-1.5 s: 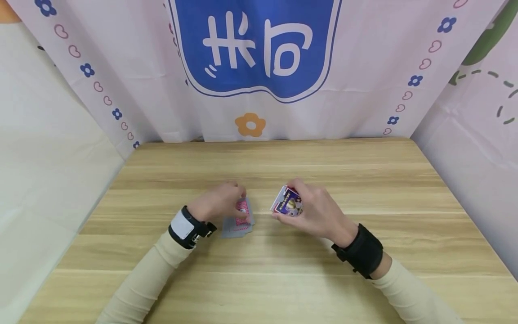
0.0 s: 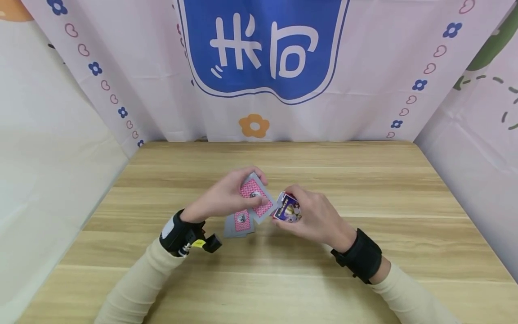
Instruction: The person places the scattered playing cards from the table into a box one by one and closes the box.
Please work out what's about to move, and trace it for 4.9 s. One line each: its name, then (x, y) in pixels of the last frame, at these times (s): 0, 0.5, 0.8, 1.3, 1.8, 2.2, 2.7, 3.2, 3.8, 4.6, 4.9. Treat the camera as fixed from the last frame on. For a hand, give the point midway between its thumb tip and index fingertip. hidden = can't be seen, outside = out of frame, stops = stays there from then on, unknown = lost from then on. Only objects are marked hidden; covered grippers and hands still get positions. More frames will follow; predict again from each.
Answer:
pink-backed playing card: (257, 195) (263, 196) (267, 194) (277, 192) (279, 196) (282, 200) (280, 201) hidden hidden hidden hidden
left hand: (257, 194) (261, 192) (265, 189) (263, 181) (265, 188) (269, 197) (270, 199) (265, 197) (253, 214) stops

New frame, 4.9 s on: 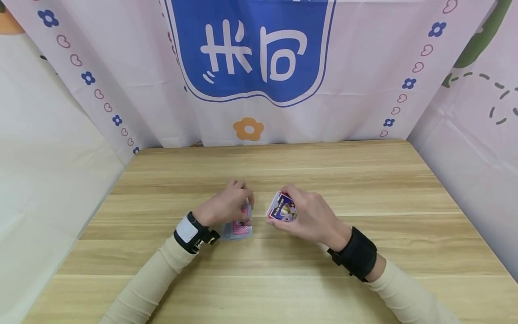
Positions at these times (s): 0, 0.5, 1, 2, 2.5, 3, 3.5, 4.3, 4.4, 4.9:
pink-backed playing card: (241, 220) (248, 201) (255, 201) (271, 195) (278, 196) (276, 201) (276, 201) hidden hidden hidden
left hand: (245, 215) (248, 194) (253, 187) (257, 180) (264, 195) (265, 200) (265, 203) (233, 218) (235, 217) (239, 217)

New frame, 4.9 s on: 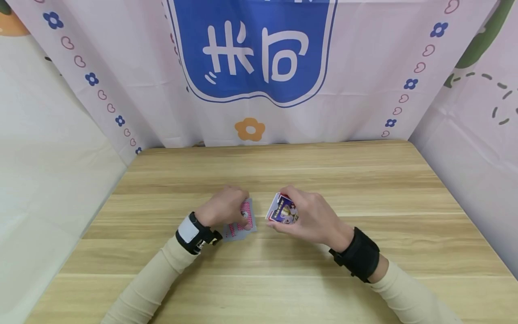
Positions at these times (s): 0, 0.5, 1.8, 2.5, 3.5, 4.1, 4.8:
pink-backed playing card: (245, 215) (253, 188) (270, 195) (278, 198) hidden hidden hidden
pink-backed playing card: hidden (240, 220) (240, 220) (240, 220) (240, 220) (240, 212) (254, 189)
left hand: (241, 217) (252, 183) (261, 183) (266, 195) (246, 206) (232, 215) (252, 188)

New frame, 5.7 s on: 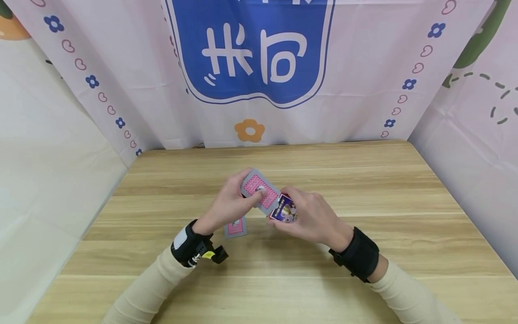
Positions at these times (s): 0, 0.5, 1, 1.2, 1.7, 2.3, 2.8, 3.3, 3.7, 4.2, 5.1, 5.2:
pink-backed playing card: (261, 192) (274, 195) (274, 198) (276, 197) (275, 201) hidden hidden hidden hidden hidden hidden hidden
pink-backed playing card: (236, 223) (236, 223) (236, 223) (236, 223) (236, 223) (236, 223) (236, 222) (256, 209) (260, 191) (257, 207) (267, 198) (270, 197)
left hand: (259, 188) (264, 190) (264, 194) (263, 194) (267, 203) (250, 199) (234, 221) (248, 207) (252, 192) (254, 200) (258, 188) (258, 188)

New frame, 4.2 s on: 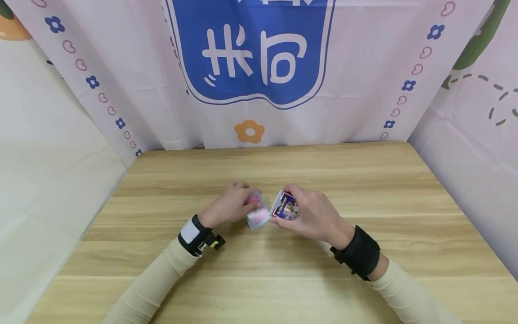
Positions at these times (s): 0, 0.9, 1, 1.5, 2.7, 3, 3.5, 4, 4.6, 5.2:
pink-backed playing card: (257, 207) (261, 198) (262, 197) (264, 195) (280, 199) hidden hidden hidden hidden hidden
pink-backed playing card: (257, 216) hidden hidden hidden (243, 185) (243, 185) (245, 185) (247, 185) (262, 181) (267, 190)
left hand: (254, 200) (257, 188) (257, 188) (256, 185) (269, 197) (270, 199) (248, 186) (238, 188) (258, 174) (266, 182)

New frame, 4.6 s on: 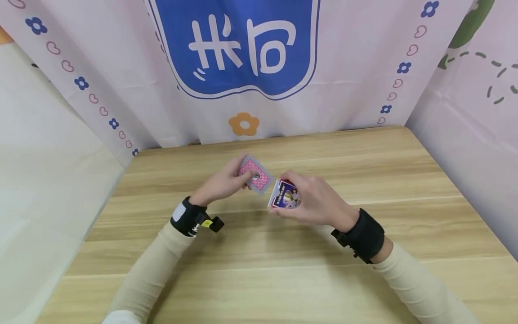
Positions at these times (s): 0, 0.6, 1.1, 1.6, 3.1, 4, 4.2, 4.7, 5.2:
purple playing card box: (286, 196) (287, 196) (284, 197) (284, 197) (295, 181) (282, 201) (278, 203) (279, 206) (276, 214)
pink-backed playing card: (255, 175) (259, 184) (257, 182) (261, 180) (283, 173) hidden hidden hidden hidden
left hand: (250, 169) (258, 176) (256, 173) (259, 171) (276, 178) (262, 198) (259, 201) stops
right hand: (270, 198) (269, 199) (269, 199) (268, 198) (278, 183) (287, 192) (283, 191) (280, 194) (277, 202)

